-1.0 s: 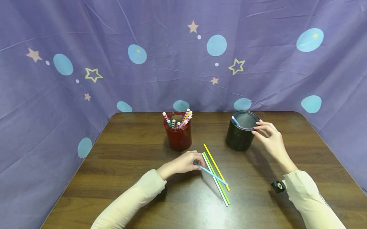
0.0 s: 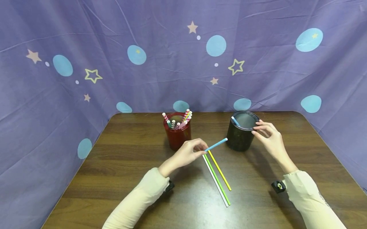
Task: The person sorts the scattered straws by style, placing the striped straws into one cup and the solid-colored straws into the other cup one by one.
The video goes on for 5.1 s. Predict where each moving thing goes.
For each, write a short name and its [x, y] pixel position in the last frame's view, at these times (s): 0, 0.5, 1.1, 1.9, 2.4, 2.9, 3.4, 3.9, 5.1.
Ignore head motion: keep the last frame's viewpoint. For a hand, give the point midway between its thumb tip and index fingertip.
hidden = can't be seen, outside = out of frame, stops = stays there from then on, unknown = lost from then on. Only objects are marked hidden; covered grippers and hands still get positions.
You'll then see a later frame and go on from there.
blue straw: [212, 147] [211, 133] [216, 123] [224, 114] [229, 114] [232, 115] [235, 117] [238, 122] [236, 122]
left hand: [202, 151] [206, 138] [214, 127] [223, 117] [226, 115] [229, 115] [230, 116] [229, 119] [222, 139]

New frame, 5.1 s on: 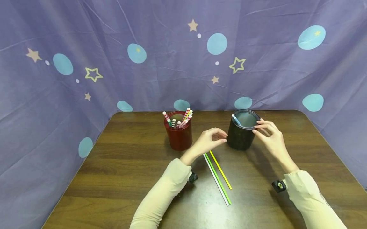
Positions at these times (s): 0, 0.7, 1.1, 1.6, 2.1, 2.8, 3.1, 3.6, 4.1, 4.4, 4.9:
yellow straw: [218, 166] [218, 166] [218, 166] [218, 166] [218, 166] [218, 166] [219, 166] [219, 166] [219, 165] [220, 164] [224, 156]
left hand: [222, 138] [219, 149] [219, 155] [217, 160] [215, 164] [215, 165] [215, 166] [215, 167] [215, 166] [215, 165] [219, 156]

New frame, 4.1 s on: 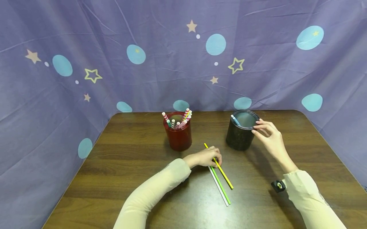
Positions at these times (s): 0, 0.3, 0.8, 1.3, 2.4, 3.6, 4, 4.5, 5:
yellow straw: [218, 165] [219, 164] [223, 156] [229, 151] [223, 132] [224, 115] [227, 115] [232, 117] [235, 119]
left hand: [214, 167] [215, 165] [218, 157] [220, 151] [218, 135] [222, 118] [224, 117] [227, 117] [229, 118]

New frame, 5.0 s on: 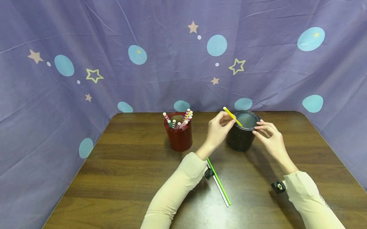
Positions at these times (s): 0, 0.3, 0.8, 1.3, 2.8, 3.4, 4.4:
left hand: [230, 118] [231, 119] [231, 118] [225, 124] [218, 153] [212, 164] [207, 171]

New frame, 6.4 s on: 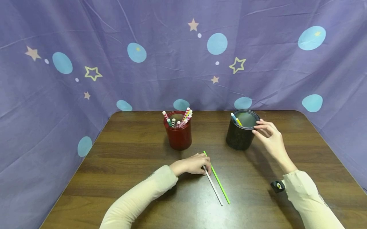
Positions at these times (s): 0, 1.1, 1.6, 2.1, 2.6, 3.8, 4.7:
white straw: [210, 179] [212, 176] [218, 171] [221, 155] [213, 140] [219, 117] [223, 106]
green straw: [217, 177] [222, 175] [232, 168] stops
left hand: [203, 175] [205, 173] [207, 167] [208, 156] [208, 146] [220, 123] [224, 110]

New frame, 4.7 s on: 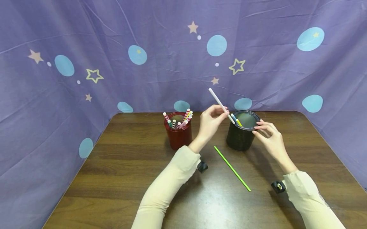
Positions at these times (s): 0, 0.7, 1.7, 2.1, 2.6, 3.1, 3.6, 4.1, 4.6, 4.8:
white straw: [222, 107] [230, 110] [236, 121] hidden hidden hidden hidden hidden hidden hidden
left hand: [224, 111] [230, 112] [227, 118] [225, 127] [226, 140] [227, 151] [227, 158] [228, 162] [227, 165] [227, 165]

